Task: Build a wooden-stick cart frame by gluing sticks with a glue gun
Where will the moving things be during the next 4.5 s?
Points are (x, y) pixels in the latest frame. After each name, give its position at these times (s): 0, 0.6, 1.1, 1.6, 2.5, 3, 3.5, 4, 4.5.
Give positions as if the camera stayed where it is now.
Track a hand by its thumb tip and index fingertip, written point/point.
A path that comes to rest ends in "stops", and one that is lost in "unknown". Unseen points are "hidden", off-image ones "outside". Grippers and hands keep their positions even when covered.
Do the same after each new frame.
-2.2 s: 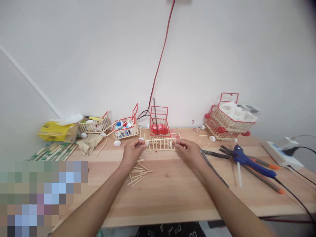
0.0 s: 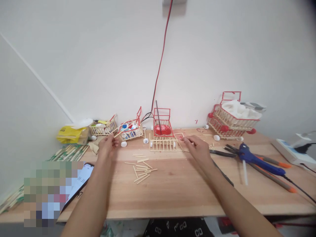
open rectangular wooden stick frame: (131, 129) (145, 132) (165, 156) (175, 165) (175, 168) (177, 168) (176, 167) (173, 163) (176, 164)
short wooden stick: hidden hidden hidden hidden hidden (171, 180) (194, 164) (192, 157) (185, 160)
left hand: (115, 133)/(114, 137) (130, 136)/(128, 137) (149, 158)/(148, 163) (147, 171)/(148, 171) (140, 166)/(141, 167) (169, 171)/(169, 171) (171, 160)/(173, 160) (167, 156)/(169, 160) (170, 156)/(173, 159)
right hand: (185, 139)/(182, 141) (186, 137)/(181, 140) (179, 149)/(179, 156) (186, 157)/(188, 166) (195, 166)/(189, 165) (175, 177)/(170, 176) (193, 158)/(194, 163) (195, 157)/(194, 159) (188, 163)/(184, 165)

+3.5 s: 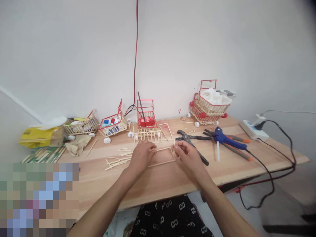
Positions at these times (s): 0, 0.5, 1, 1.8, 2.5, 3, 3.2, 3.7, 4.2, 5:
open rectangular wooden stick frame: (159, 156) (156, 153) (159, 153) (163, 156) (173, 149) (166, 145) (167, 146) (168, 160) (156, 161) (153, 172)
short wooden stick: (174, 151) (173, 145) (167, 148) (168, 152) (168, 152) (168, 152) (168, 152) (168, 152) (168, 152) (165, 158)
left hand: (155, 150)/(157, 150) (151, 147)/(153, 151) (152, 147)/(155, 149) (158, 149)/(161, 150) (157, 141)/(156, 148) (153, 140)/(152, 147) (155, 141)/(153, 148) (159, 151)/(154, 154) (147, 154)/(143, 157) (144, 167)/(140, 164)
right hand: (173, 145)/(175, 150) (176, 144)/(176, 146) (171, 151)/(167, 153) (174, 146)/(173, 151) (189, 139)/(188, 146) (224, 138)/(223, 132) (227, 141)/(226, 135) (226, 140)/(227, 137) (195, 139)/(191, 139) (168, 157)/(169, 160)

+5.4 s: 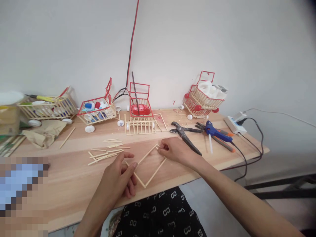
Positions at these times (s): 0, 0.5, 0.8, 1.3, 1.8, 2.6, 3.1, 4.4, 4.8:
short wooden stick: (159, 149) (159, 149) (159, 149) (161, 144) (167, 137) (159, 132) stops
blue hot glue gun: (215, 132) (215, 132) (215, 132) (215, 132) (215, 132) (242, 123) (197, 139) stops
left hand: (139, 162)/(135, 157) (139, 163)/(134, 160) (138, 163)/(134, 160) (141, 155)/(137, 149) (168, 139)/(165, 138) (160, 134)/(159, 135) (157, 135)/(159, 136) stops
right hand: (162, 149)/(166, 153) (162, 150)/(165, 153) (161, 150)/(165, 153) (162, 145)/(162, 149) (205, 132)/(204, 124) (235, 129)/(226, 129) (194, 148)/(186, 154) (190, 148)/(193, 158) (190, 148)/(191, 157)

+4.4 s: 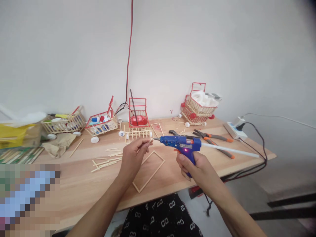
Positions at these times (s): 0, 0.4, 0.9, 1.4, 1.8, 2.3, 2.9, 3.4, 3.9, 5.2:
open rectangular wooden stick frame: (148, 171) (148, 171) (148, 171) (148, 171) (148, 171) (148, 171) (148, 171) (148, 171) (148, 171) (147, 155)
short wooden stick: (151, 141) (151, 141) (151, 142) (151, 141) (143, 136) (151, 141) (157, 145) (154, 143) (161, 139) (156, 140)
blue hot glue gun: (184, 145) (184, 145) (181, 145) (183, 144) (198, 135) (222, 139) (225, 141) stops
left hand: (149, 143)/(152, 143) (150, 144)/(152, 144) (152, 144)/(153, 146) (151, 144)/(154, 146) (144, 139)/(145, 137) (152, 143)/(151, 143) (159, 146)/(155, 146) (156, 145)/(153, 145) (146, 157)/(147, 159) (150, 144)/(152, 142)
right hand: (177, 153)/(183, 164) (178, 154)/(181, 163) (174, 155)/(178, 163) (177, 153)/(180, 161) (199, 143)/(196, 134) (221, 144)/(222, 141) (164, 147)/(162, 146) (155, 145)/(156, 143) (162, 143)/(161, 142) (158, 143)/(159, 147)

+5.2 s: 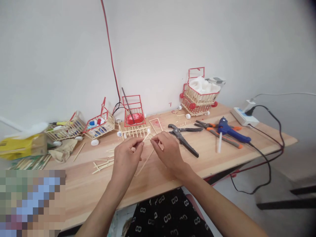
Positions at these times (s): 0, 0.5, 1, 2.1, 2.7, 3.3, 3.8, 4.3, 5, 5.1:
open rectangular wooden stick frame: (141, 155) (142, 154) (141, 154) (141, 155) (141, 156) (137, 156) (137, 160) (137, 160) (138, 161) (139, 163)
left hand: (142, 143)/(145, 141) (143, 143)/(146, 142) (143, 144)/(146, 144) (148, 142)/(145, 148) (148, 143)/(145, 153) (144, 150)/(143, 147) (150, 149)/(152, 149) (152, 148)/(152, 150) (139, 149)/(143, 151) (141, 153)/(143, 152)
right hand: (152, 140)/(154, 144) (152, 141)/(154, 145) (151, 142)/(154, 145) (149, 142)/(153, 145) (147, 142)/(150, 144) (148, 142)/(151, 145) (147, 143)/(150, 146) (147, 144)/(148, 141) (150, 145)/(152, 147) (149, 146)/(151, 148)

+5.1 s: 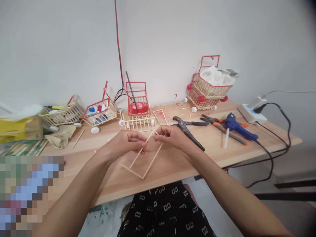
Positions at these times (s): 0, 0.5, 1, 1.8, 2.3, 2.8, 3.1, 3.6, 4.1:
open rectangular wooden stick frame: (145, 154) (144, 152) (145, 150) (144, 151) (145, 152) (145, 153) (145, 149) (147, 142) (150, 137)
left hand: (147, 144)/(148, 142) (150, 142)/(151, 145) (151, 141)/(151, 144) (151, 141)/(150, 145) (151, 142)/(151, 146) (152, 143)/(152, 146) (151, 140)/(150, 145) (151, 133)/(153, 135) (155, 130)/(156, 129)
right hand: (154, 137)/(156, 139) (156, 137)/(159, 139) (158, 138)/(160, 139) (158, 138)/(158, 138) (158, 140)/(159, 139) (158, 140)/(160, 140) (158, 138)/(159, 138) (159, 135)/(161, 137) (158, 132)/(160, 134)

